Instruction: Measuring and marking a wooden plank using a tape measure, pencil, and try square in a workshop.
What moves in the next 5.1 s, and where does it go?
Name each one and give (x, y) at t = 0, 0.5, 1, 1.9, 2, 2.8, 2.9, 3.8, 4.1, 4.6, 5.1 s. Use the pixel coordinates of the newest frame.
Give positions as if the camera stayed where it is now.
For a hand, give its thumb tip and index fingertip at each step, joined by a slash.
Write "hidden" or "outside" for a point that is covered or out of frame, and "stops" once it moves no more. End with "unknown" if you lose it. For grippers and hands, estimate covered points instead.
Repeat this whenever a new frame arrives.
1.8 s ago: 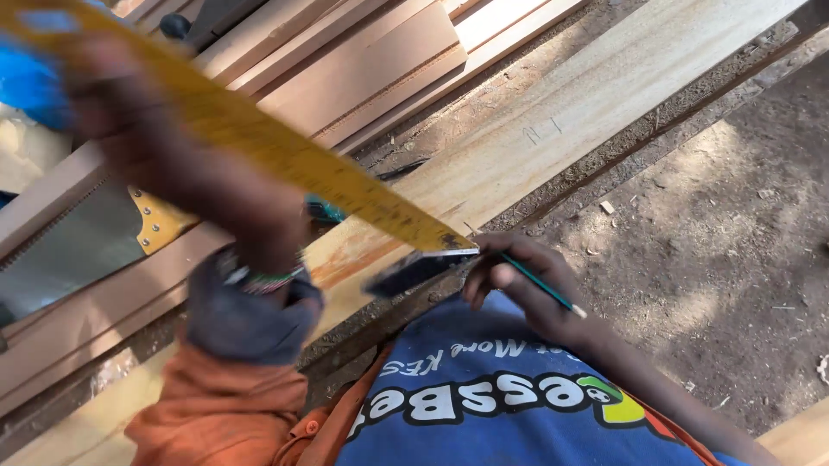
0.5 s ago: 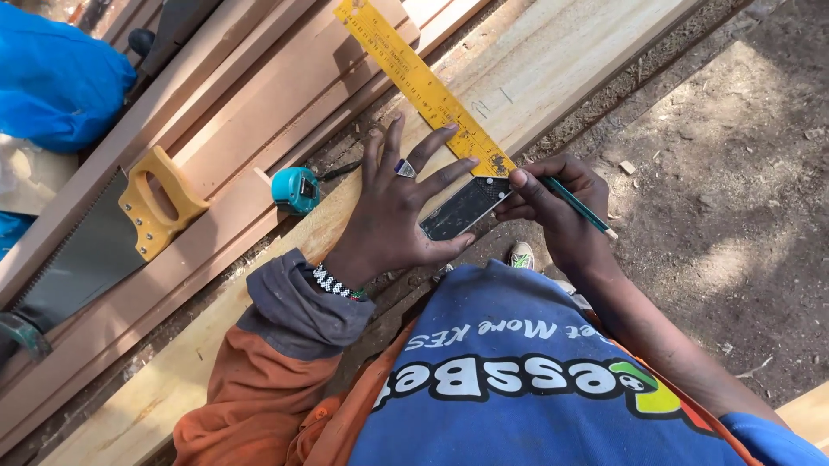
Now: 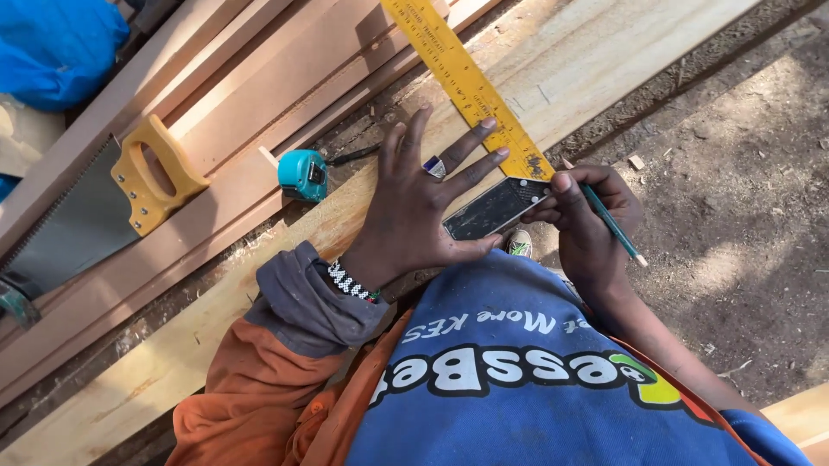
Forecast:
yellow try square with black handle: (477, 97) (470, 89) (465, 85) (454, 88) (456, 89) (457, 98) (460, 99) (448, 94) (371, 123) (354, 62) outside
teal pencil: (606, 220) (604, 212) (680, 182) (565, 115) (564, 115) (532, 101) (583, 140) (659, 40) (558, 45) outside outside
teal tape measure: (303, 175) (303, 175) (303, 175) (303, 175) (303, 175) (303, 175) (303, 175) (303, 175) (303, 175) (306, 166) (308, 158)
left hand: (499, 245)/(505, 148) (502, 240)/(505, 143) (492, 248)/(500, 146) (490, 258)/(494, 150) (490, 256)/(494, 150) (487, 255)/(493, 153) (488, 257)/(495, 149) (499, 255)/(495, 154) (354, 228)/(368, 199) (254, 147)/(292, 126) (311, 180)/(288, 146)
right hand: (560, 179)/(559, 180) (557, 175)/(558, 180) (660, 143)/(627, 115) (508, 103)/(517, 104) (513, 105)/(518, 108) (496, 99)/(494, 99) (532, 142)/(533, 148) (607, 23)/(589, 24) (535, 31)/(522, 22) (488, 89)/(517, 36) (516, 52)/(553, 2)

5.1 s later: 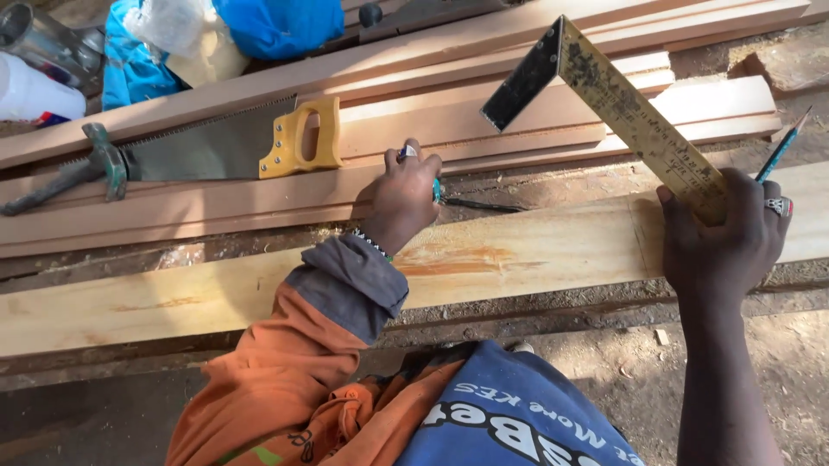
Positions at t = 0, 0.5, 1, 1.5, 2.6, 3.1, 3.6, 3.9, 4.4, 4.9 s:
yellow try square with black handle: (609, 97) (627, 96) (691, 107) (738, 46) hidden hidden hidden outside (658, 232) (609, 295)
teal pencil: (780, 151) (791, 153) outside outside hidden hidden hidden hidden outside outside
long pale wooden plank: (531, 249) (531, 249) (536, 253) (526, 231) (505, 255) (492, 306) (581, 239) (624, 257) (726, 339) (726, 339)
teal tape measure: (429, 189) (376, 78) (362, 100) stops
left hand: (433, 207)/(433, 173) (379, 60)/(347, 32) (391, 340)/(357, 241) (365, 287)/(332, 205) (375, 301)/(333, 237) (384, 333)/(343, 312) (409, 283)/(365, 258) (430, 292)/(374, 263) (555, 316)/(639, 338) (554, 371)/(512, 282)
right hand: (668, 196)/(721, 177) (674, 185)/(732, 177) (732, 200)/(791, 190) (746, 162)/(805, 161) unknown

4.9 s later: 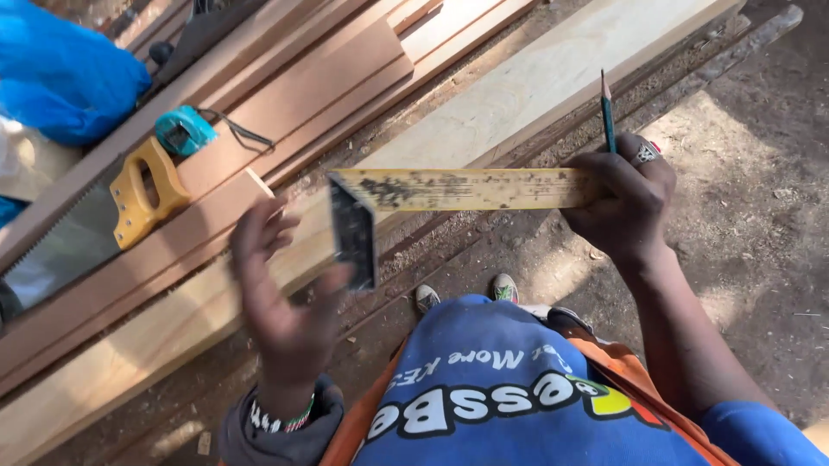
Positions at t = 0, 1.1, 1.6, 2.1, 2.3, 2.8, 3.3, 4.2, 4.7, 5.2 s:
yellow try square with black handle: (434, 189) (439, 97) (442, 102) (444, 109) (445, 111) (433, 102) (435, 106) (430, 101) (235, 142) (231, 199)
teal pencil: (607, 119) (541, 133) (542, 137) (587, 147) (546, 100) (522, 110) (517, 80) (618, 152) outside outside
long pale wooden plank: (414, 158) (414, 158) (414, 158) (414, 158) (414, 158) (414, 158) (414, 158) (414, 158) (398, 171) (386, 190)
left hand: (341, 272)/(280, 218) (479, 232)/(463, 146) (461, 212)/(465, 156) (456, 217)/(463, 160) (455, 219)/(464, 153) (455, 226)/(462, 152) (455, 224)/(460, 154) (455, 226)/(458, 158) (224, 216)/(234, 218) (249, 274)/(240, 262)
right hand: (559, 165)/(566, 161) (514, 161)/(506, 156) (512, 161)/(507, 157) (523, 158)/(552, 143) (565, 104)/(529, 85) (488, 100)/(486, 117) (482, 82)/(483, 88) (581, 158)/(569, 154) (542, 8)/(556, 12) (615, 11)/(586, 40)

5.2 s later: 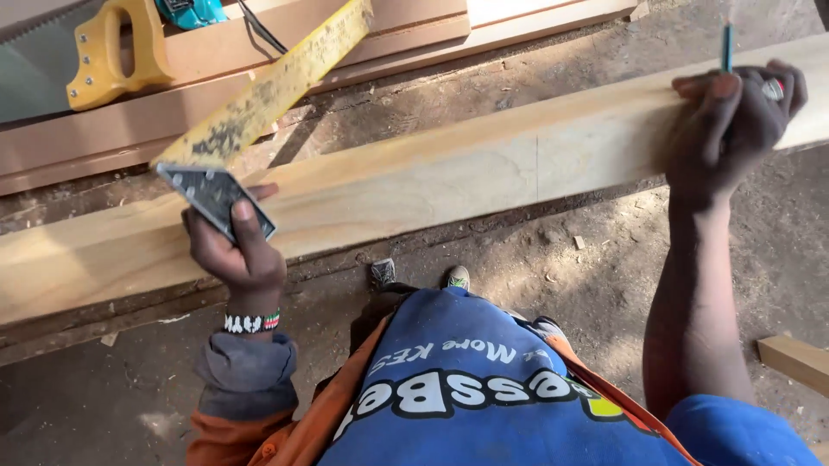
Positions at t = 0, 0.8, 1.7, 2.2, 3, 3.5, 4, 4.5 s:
yellow try square with black handle: (246, 110) (298, 185) (309, 157) (316, 140) (486, 147) (529, 106) (537, 94) (535, 101)
teal pencil: (727, 54) (792, 148) outside outside (550, 231) (601, 207) (612, 193) (607, 200)
long pale wooden plank: (440, 179) (498, 180) (603, 176) (575, 107) (429, 161) stops
left hand: (240, 203)/(232, 185) (297, 284)/(264, 264) unknown
right hand: (735, 79)/(681, 93) (731, 175)/(737, 144) (764, 169)/(768, 143) (753, 95)/(771, 57) (519, 244)/(521, 232) (562, 199)/(562, 194) (574, 195)/(568, 192) (574, 194)/(569, 192)

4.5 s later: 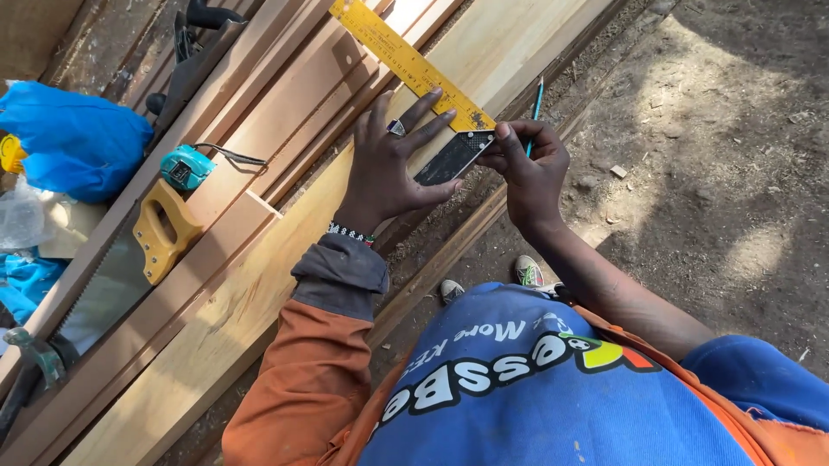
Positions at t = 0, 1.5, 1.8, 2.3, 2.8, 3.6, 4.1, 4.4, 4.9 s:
teal pencil: (535, 114) (549, 107) (549, 106) (552, 104) (551, 107) (566, 89) (459, 56) (462, 71) (523, 78)
right hand: (504, 126)/(504, 128) (497, 130)/(511, 129) (497, 129)/(512, 127) (498, 128)/(515, 125) (499, 128)/(517, 125) (514, 111)/(536, 79) (444, 54)/(443, 57) (449, 72)/(445, 72) (488, 94)/(491, 104)

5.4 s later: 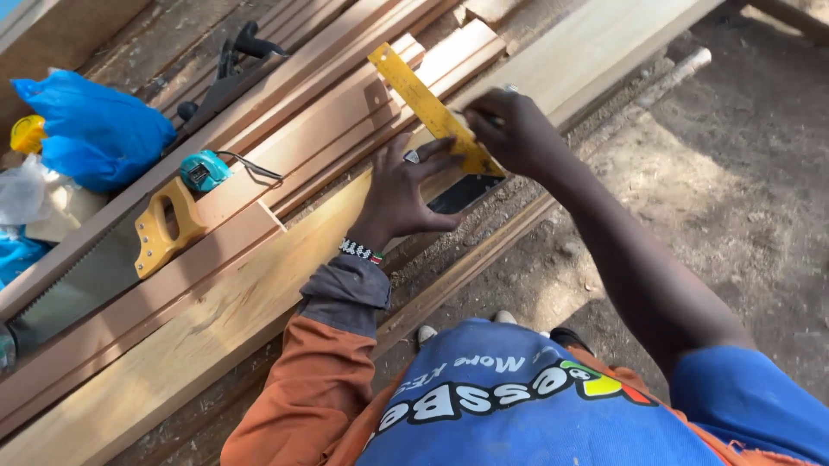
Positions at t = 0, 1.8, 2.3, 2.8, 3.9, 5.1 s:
yellow try square with black handle: (443, 123) (168, 258) (184, 266) (203, 274) (444, 160) (493, 155)
teal pencil: (484, 116) (563, 46) hidden hidden hidden (544, 148)
long pale wooden plank: (378, 194) (376, 158) (392, 188) (392, 194) hidden (385, 209)
left hand: (461, 223)/(460, 150) (176, 274)/(172, 250) (208, 255)/(194, 242) (216, 290)/(220, 279) (436, 231)/(447, 202) (487, 208)/(483, 146)
right hand: (464, 115)/(463, 118) (549, 28)/(548, 17) unknown

